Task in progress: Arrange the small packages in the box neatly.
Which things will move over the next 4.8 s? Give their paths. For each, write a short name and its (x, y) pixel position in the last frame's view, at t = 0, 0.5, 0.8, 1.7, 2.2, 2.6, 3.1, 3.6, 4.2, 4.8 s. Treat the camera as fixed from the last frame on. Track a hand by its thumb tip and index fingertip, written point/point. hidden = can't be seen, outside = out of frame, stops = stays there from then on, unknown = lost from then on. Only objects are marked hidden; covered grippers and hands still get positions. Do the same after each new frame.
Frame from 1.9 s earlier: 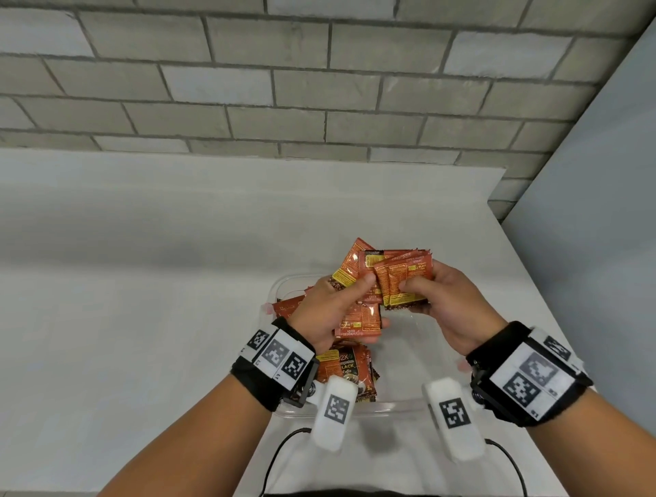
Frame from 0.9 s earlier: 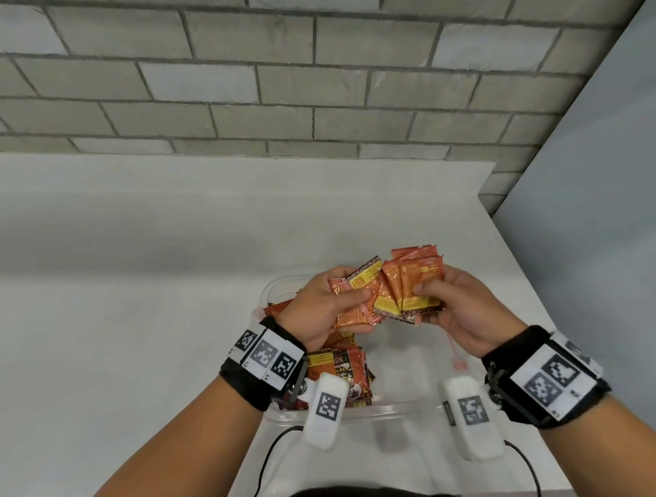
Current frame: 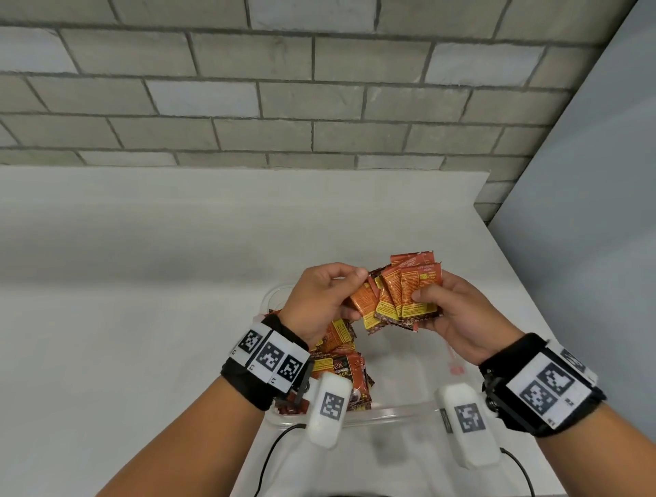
stack of orange coffee sachets: (400, 293) (387, 286) (380, 299) (383, 312) (388, 302) (375, 295) (375, 300) (360, 310) (333, 292) (307, 281)
orange coffee sachet: hidden hidden hidden hidden hidden hidden hidden (395, 291) (372, 293) (397, 300)
left hand: (365, 274)/(369, 279) (406, 276)/(410, 271) (392, 302)/(399, 305) (400, 270)/(411, 277) (410, 290)/(417, 280) (381, 267)/(383, 251) (387, 289)/(399, 279) (377, 292)/(392, 286) (355, 291)/(359, 259) (321, 269)/(319, 247)
right hand: (410, 295)/(395, 276) (384, 292)/(370, 265) (373, 310)/(392, 235) (358, 361)/(363, 256) (365, 346)/(373, 250) (362, 338)/(386, 247) (393, 286)/(384, 262) (398, 288)/(402, 270) (408, 300)/(400, 281) (407, 286)/(406, 289)

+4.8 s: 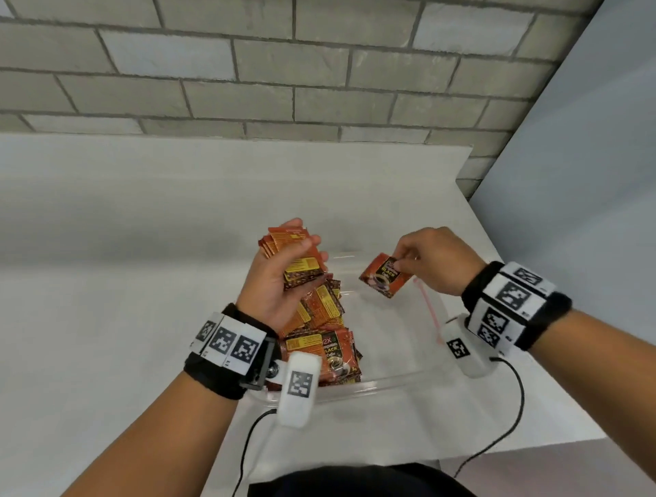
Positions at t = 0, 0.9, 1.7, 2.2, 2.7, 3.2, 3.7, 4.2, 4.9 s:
stack of orange coffee sachets: (294, 256) (284, 256) (286, 257) (314, 263) (333, 276) (319, 266) (293, 259) (280, 264) (287, 261)
orange coffee sachet: (385, 275) (374, 283) (367, 279) (372, 280) (372, 280) (372, 280) (372, 280) hidden hidden
orange coffee sachet: hidden hidden hidden hidden (358, 246) (364, 262) (380, 267) (377, 283) (373, 282)
left hand: (310, 243)/(307, 220) (296, 241)/(297, 224) (300, 243)/(302, 224) (328, 256)/(336, 242) (327, 237)/(355, 250) (349, 261)/(340, 230) (308, 242)/(304, 225) (293, 246)/(294, 228) (301, 244)/(302, 228)
right hand: (395, 261)/(394, 263) (385, 268)/(381, 270) (383, 257)/(381, 260) (369, 245)/(375, 243) (377, 260)/(387, 253) (381, 269)/(380, 268) (392, 254)/(390, 258) (390, 277)/(385, 275) (385, 267)/(384, 264)

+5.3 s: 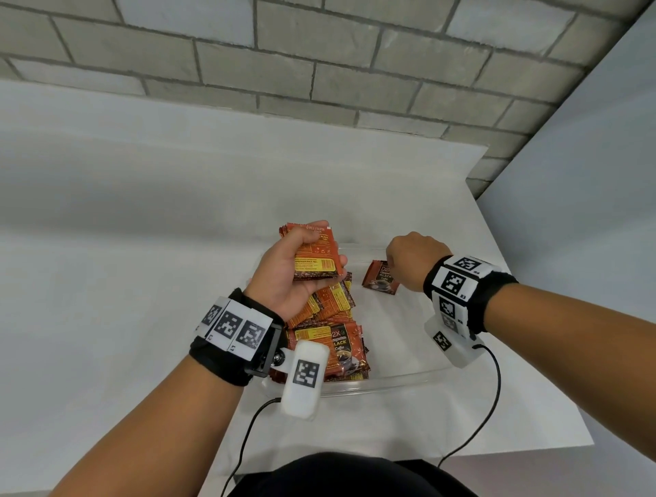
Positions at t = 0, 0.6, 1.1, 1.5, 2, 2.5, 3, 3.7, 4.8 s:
stack of orange coffee sachets: (313, 252) (347, 272) (339, 267) (339, 267) (326, 258) (313, 261) (309, 261) (311, 261) (328, 273)
orange coffee sachet: hidden (372, 272) (377, 264) (381, 258) (386, 237) (384, 278) (382, 279) (380, 278) hidden
left hand: (320, 232)/(330, 223) (378, 249)/(381, 240) (364, 259)/(369, 232) (373, 256)/(370, 231) (341, 236)/(341, 224) (325, 237)/(331, 229) (321, 238)/(328, 231) (321, 236)/(328, 230) (353, 255)/(357, 237)
right hand: (403, 264)/(402, 268) (380, 268)/(377, 240) (395, 293)/(392, 265) (394, 264)/(393, 247) (406, 238)/(407, 230) (403, 271)/(397, 272) (400, 264)/(397, 264) (397, 265)/(395, 263) (380, 284)/(384, 274)

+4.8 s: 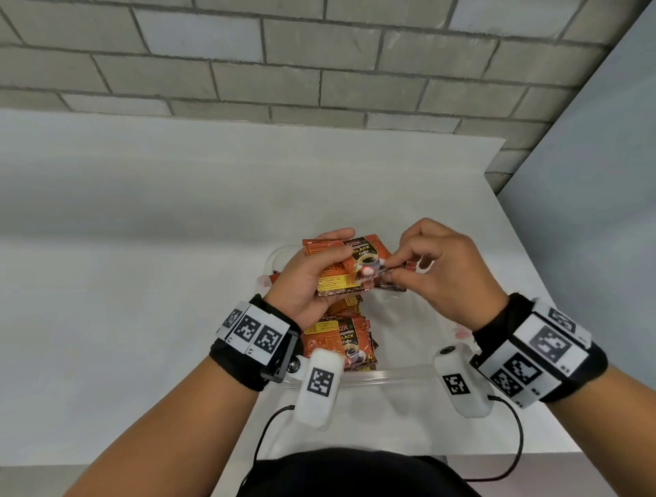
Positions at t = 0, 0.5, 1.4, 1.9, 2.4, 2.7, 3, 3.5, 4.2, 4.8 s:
stack of orange coffee sachets: (330, 267) (341, 271) (306, 259) (308, 259) (324, 260) (333, 267) (343, 269) (331, 263) (333, 261) (309, 250)
orange coffee sachet: (368, 258) (382, 272) (388, 276) (390, 277) (390, 277) hidden hidden hidden hidden hidden
orange coffee sachet: hidden hidden hidden hidden hidden (362, 268) (380, 266) (370, 260) (372, 253) (393, 279)
left hand: (352, 248)/(359, 232) (374, 264)/(373, 236) (322, 237)/(323, 221) (324, 238)/(326, 222) (328, 247)/(340, 229) (363, 259)/(365, 238) (369, 242)/(379, 243) (361, 259)/(361, 232) (361, 262)/(361, 228) (329, 230)/(331, 219)
right hand: (381, 276)/(383, 266) (381, 250)/(369, 230) (407, 275)/(405, 273) (409, 267)/(406, 264) (400, 256)/(404, 253) (379, 248)/(371, 230) (393, 252)/(391, 244) (385, 269)/(382, 235) (384, 237)/(369, 212) (412, 272)/(404, 274)

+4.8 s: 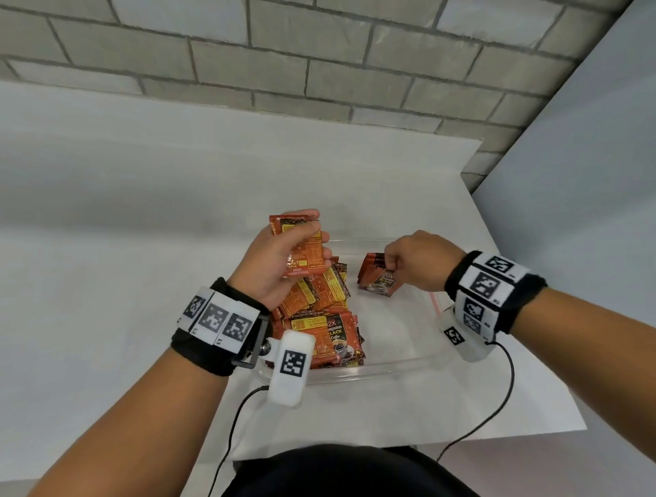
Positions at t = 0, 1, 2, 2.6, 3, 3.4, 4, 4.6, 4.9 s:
stack of orange coffee sachets: (300, 245) (297, 247) (321, 259) (316, 256) (316, 254) (316, 246) (297, 247) stops
orange coffee sachet: hidden hidden hidden (365, 219) (359, 254) (385, 259) (380, 276) stops
left hand: (322, 224)/(323, 213) (316, 226)/(320, 215) (333, 252)/(344, 227) (332, 221)/(344, 228) (345, 253)/(345, 224) (344, 238)/(336, 219) (313, 228)/(314, 218) stops
right hand: (398, 268)/(390, 270) (394, 263)/(390, 265) (375, 255)/(381, 249) (380, 224)/(396, 225) (371, 256)/(377, 244) (395, 240)/(390, 236) (401, 270)/(399, 268) (396, 279)/(398, 271) (397, 273)/(402, 270)

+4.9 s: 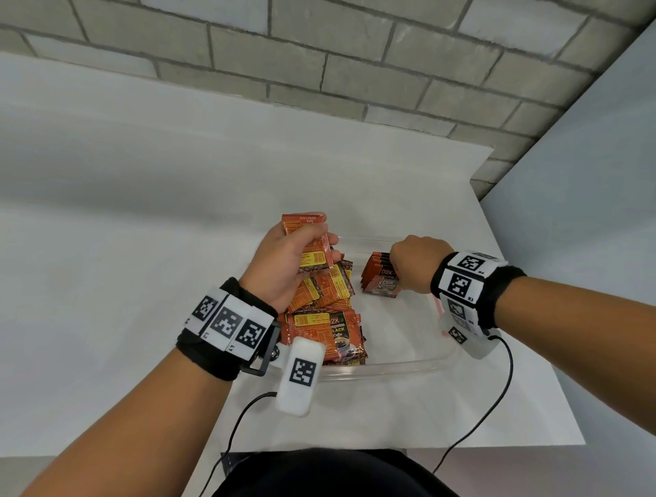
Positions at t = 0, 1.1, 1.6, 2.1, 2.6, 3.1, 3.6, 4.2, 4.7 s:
stack of orange coffee sachets: (309, 242) (323, 248) (368, 214) (378, 220) (407, 233) (414, 276) (392, 284) (390, 285) (387, 286)
left hand: (324, 222)/(329, 215) (333, 239)/(336, 229) (348, 201)/(353, 218) (369, 219)/(372, 211) (389, 225)/(386, 228) (393, 221)/(378, 236) (386, 236)/(387, 249) (386, 242)/(390, 257) (384, 246)/(387, 259)
right hand: (403, 273)/(409, 271) (398, 272)/(407, 262) (388, 217)/(392, 213) (395, 237)/(387, 235) (425, 226)/(427, 224) (414, 260)/(410, 259) (395, 275)/(388, 276) (398, 278)/(401, 277) (396, 295)/(395, 288)

